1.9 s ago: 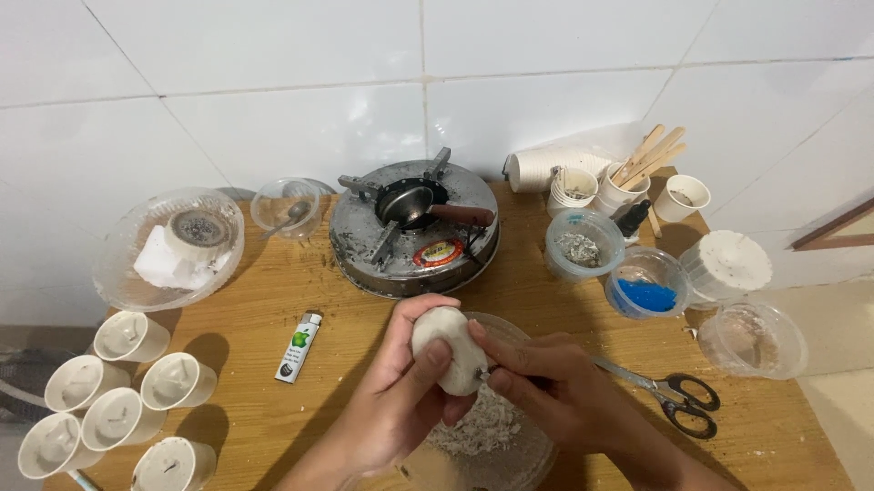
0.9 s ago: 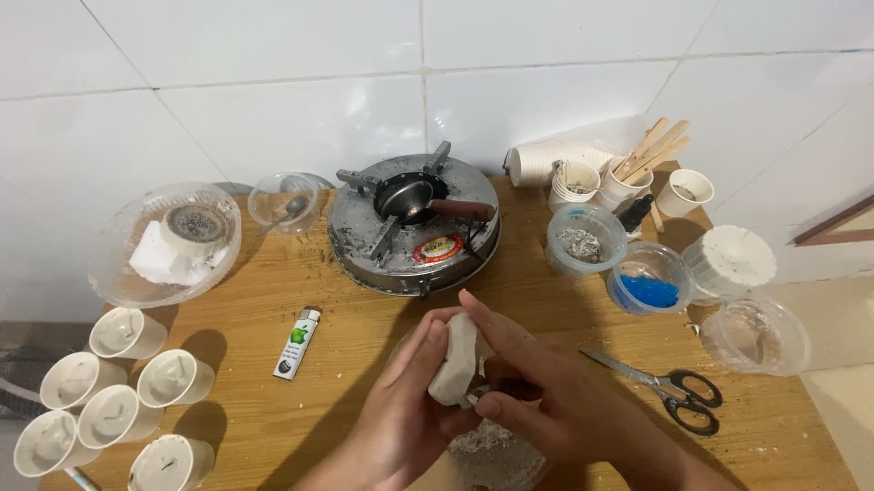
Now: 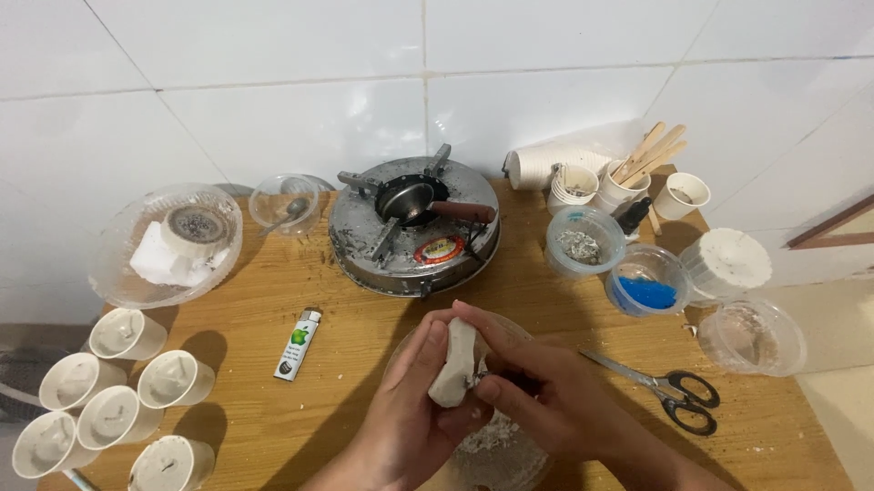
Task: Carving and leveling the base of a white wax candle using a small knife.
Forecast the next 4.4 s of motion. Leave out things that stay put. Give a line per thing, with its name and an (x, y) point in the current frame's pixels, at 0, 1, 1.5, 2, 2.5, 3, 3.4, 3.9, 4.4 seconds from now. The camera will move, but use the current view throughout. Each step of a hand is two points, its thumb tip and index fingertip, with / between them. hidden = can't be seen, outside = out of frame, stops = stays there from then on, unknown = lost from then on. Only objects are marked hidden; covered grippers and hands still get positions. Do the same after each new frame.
left hand: (440, 324)/(476, 329) (439, 319)/(477, 328) (441, 324)/(466, 342) (434, 325)/(466, 322) (435, 328)/(468, 323) (437, 327)/(467, 322) (435, 326)/(465, 321) (438, 325)/(469, 324) (432, 323)/(462, 318)
right hand: (478, 383)/(459, 303) (469, 396)/(458, 304) (475, 382)/(454, 308) (474, 415)/(461, 308) (480, 401)/(462, 311) (480, 395)/(459, 310) (481, 392)/(459, 309) (486, 384)/(459, 310) (478, 388)/(457, 303)

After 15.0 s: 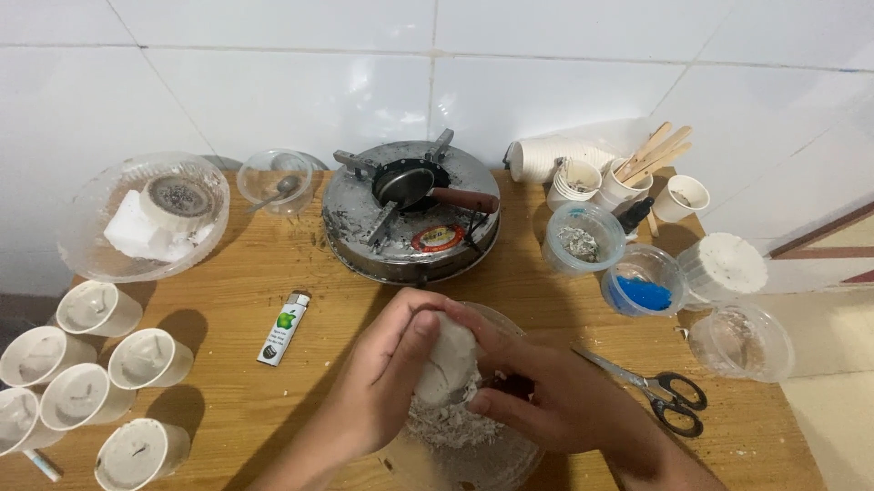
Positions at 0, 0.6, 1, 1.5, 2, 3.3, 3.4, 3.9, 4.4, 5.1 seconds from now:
white wax candle: (445, 357) (450, 369) (450, 372) (447, 375) (445, 377) (443, 380) (444, 380) (444, 382) (438, 364) (444, 364)
left hand: (430, 315)/(462, 319) (431, 314)/(465, 335) (431, 319)/(464, 335) (431, 322)/(462, 339) (432, 324)/(460, 338) (434, 324)/(460, 343) (434, 324)/(463, 342) (435, 327)/(463, 347) (441, 323)/(448, 325) (428, 317)/(453, 325)
right hand: (474, 400)/(449, 305) (477, 405)/(451, 319) (476, 402)/(452, 321) (483, 393)/(451, 324) (475, 394)/(450, 326) (477, 391)/(449, 330) (476, 391)/(450, 330) (478, 386)/(448, 333) (476, 392)/(452, 322) (478, 384)/(449, 309)

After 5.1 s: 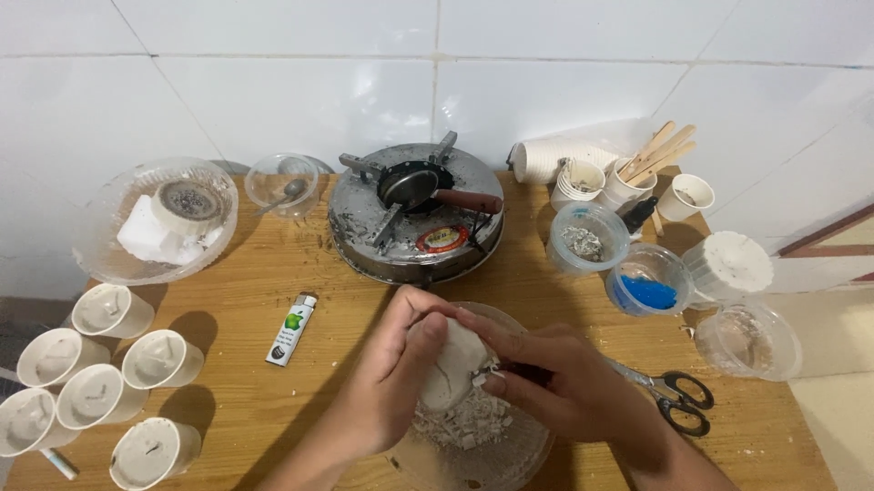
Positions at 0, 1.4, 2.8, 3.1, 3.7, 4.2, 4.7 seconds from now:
small knife: (509, 368) (511, 365) (510, 363) (511, 360) (530, 360) (514, 363) (501, 366)
left hand: (435, 317)/(459, 325) (455, 336)/(466, 311) (435, 316)/(464, 326) (436, 314)/(464, 322) (447, 331)/(482, 330) (445, 318)/(460, 338) (441, 310)/(445, 335)
right hand: (484, 383)/(455, 310) (490, 378)/(474, 297) (486, 366)/(463, 305) (486, 364)/(464, 305) (509, 366)/(477, 315) (490, 372)/(468, 313) (480, 381)/(462, 301)

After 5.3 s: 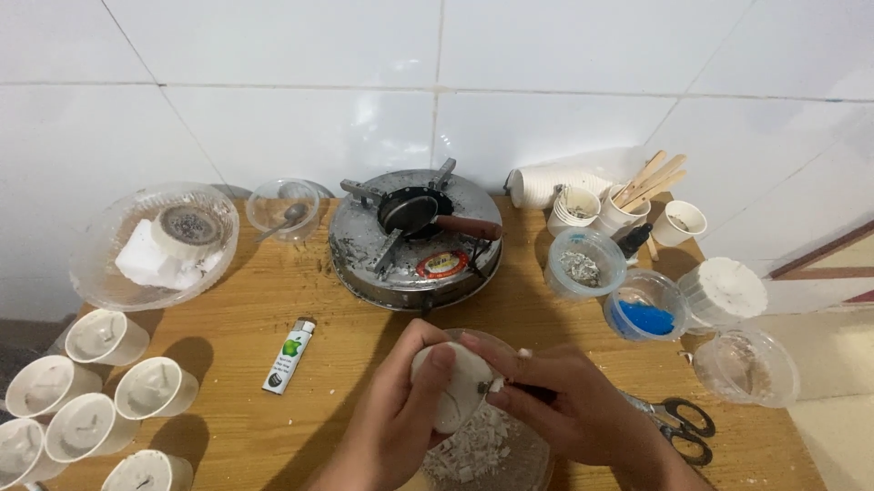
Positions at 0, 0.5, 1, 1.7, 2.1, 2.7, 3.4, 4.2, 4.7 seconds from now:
small knife: (516, 389) (500, 393) (505, 387) (507, 386) (509, 388) (508, 397) (514, 405) stops
left hand: (444, 346)/(453, 370) (445, 342)/(453, 365) (445, 345)/(453, 359) (447, 347)/(457, 364) (446, 349)/(456, 366) (448, 340)/(456, 370) (455, 357)/(475, 373) (454, 362)/(470, 371) (452, 362)/(467, 374)
right hand: (489, 394)/(463, 334) (476, 404)/(454, 329) (480, 395)/(456, 330) (483, 392)/(456, 332) (485, 391)/(459, 334) (485, 411)/(460, 336) (493, 416)/(456, 349) (485, 423)/(455, 346) (486, 417)/(454, 348)

